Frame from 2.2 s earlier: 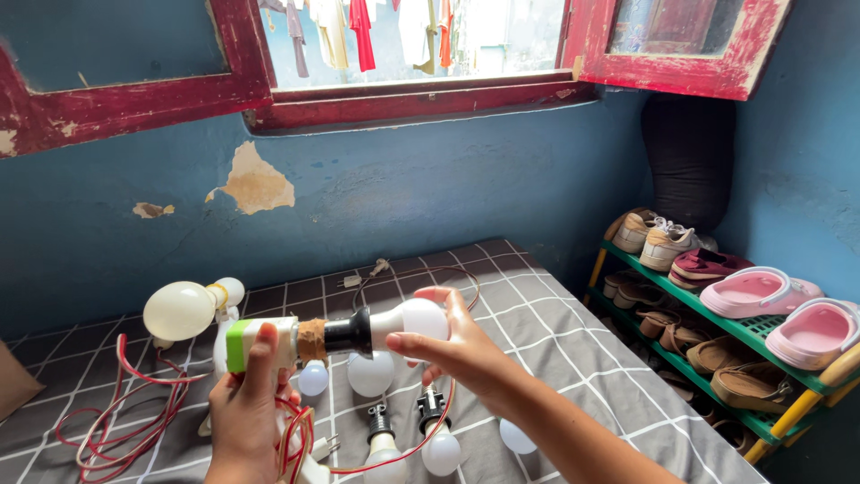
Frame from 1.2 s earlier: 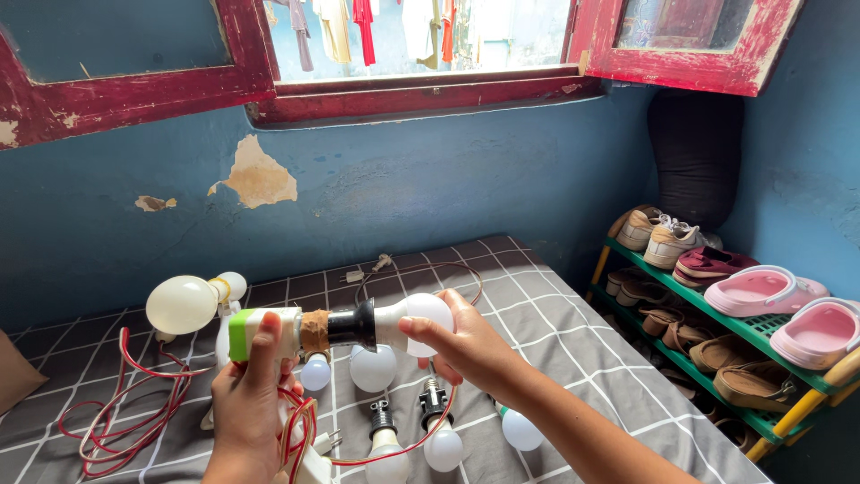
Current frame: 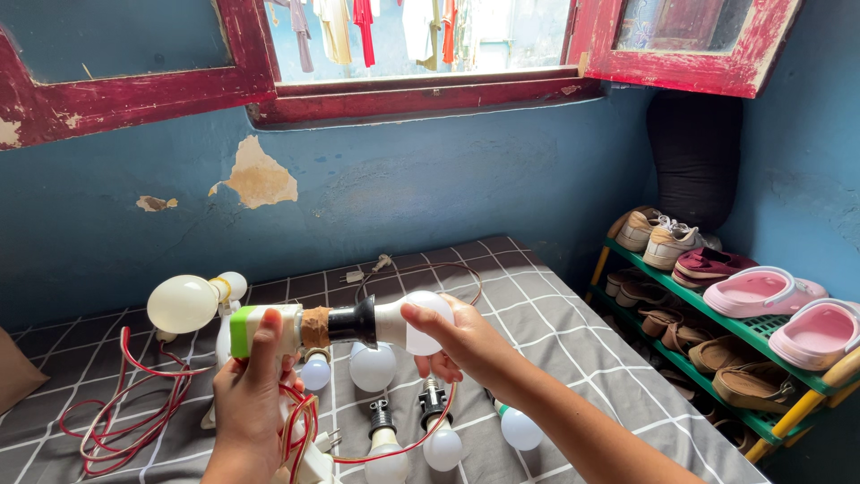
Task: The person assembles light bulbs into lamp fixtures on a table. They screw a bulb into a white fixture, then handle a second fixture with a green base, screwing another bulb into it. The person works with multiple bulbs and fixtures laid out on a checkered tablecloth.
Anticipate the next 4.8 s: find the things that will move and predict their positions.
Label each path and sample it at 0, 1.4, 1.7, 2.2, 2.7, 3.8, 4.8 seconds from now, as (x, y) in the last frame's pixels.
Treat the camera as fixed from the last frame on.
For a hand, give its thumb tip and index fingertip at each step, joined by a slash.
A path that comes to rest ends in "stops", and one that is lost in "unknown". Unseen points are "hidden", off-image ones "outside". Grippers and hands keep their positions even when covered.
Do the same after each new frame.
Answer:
right hand: (405, 309)/(405, 328) (417, 293)/(407, 315) (405, 353)/(414, 292) (400, 332)/(405, 312) (403, 315)/(406, 335) (394, 340)/(400, 319) (387, 346)/(393, 289)

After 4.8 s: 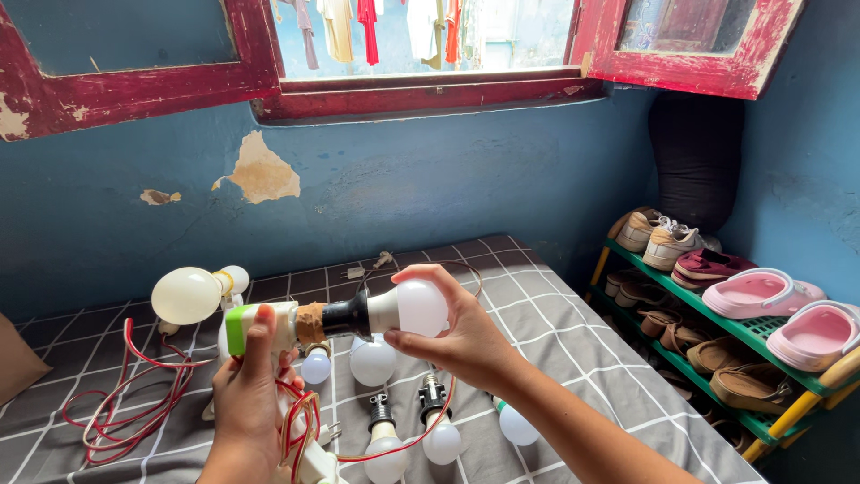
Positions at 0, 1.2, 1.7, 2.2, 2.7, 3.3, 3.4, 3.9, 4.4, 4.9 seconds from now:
white and green desk lamp with black socket and red cord: (285, 325) (286, 325) (285, 326) (283, 325) (285, 319) (293, 308) (299, 298) (342, 238) (391, 204) (441, 185)
white LED light bulb: (414, 309) (414, 307) (414, 308) (415, 311) (418, 318) (426, 318) (430, 311) (455, 274) (486, 249) (513, 235)
left hand: (263, 315)/(281, 330) (260, 317)/(284, 340) (263, 316)/(280, 332) (258, 315)/(279, 330) (258, 311)/(285, 328) (271, 309)/(297, 315) (276, 307)/(292, 309) (306, 312)/(317, 298) (341, 295)/(360, 292) (379, 272)/(382, 270)
right hand: (388, 342)/(395, 285) (384, 331)/(390, 291) (385, 332)/(391, 290) (398, 306)/(394, 278) (416, 283)/(386, 314) (423, 291)/(399, 305) (428, 285)/(405, 298) (459, 244)/(436, 255) (489, 220)/(464, 229) (519, 210)/(503, 216)

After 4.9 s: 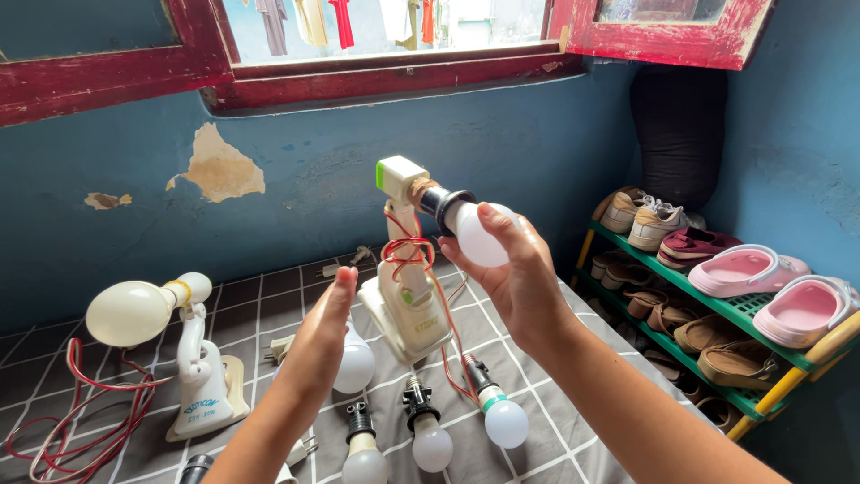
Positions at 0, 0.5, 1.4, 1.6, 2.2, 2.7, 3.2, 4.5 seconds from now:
white and green desk lamp with black socket and red cord: (403, 180) (442, 180) (434, 186) (432, 176) (435, 182) (444, 205) (459, 205) (418, 215)
white LED light bulb: (484, 233) (494, 232) (471, 243) (464, 237) (465, 241) (468, 246) (470, 243) (447, 237)
left hand: (341, 279)/(350, 273) (422, 253)/(414, 222) (434, 247)/(447, 237) (428, 252)/(445, 241) (431, 252)/(447, 241) (433, 252)/(451, 242) (443, 245)/(461, 237) (399, 224)/(430, 234)
right hand: (488, 206)/(474, 211) (498, 212)/(489, 211) (464, 234)/(441, 228) (459, 228)/(432, 211) (464, 230)/(454, 221) (461, 232)/(475, 228) (462, 231)/(481, 227) (448, 218)/(450, 224)

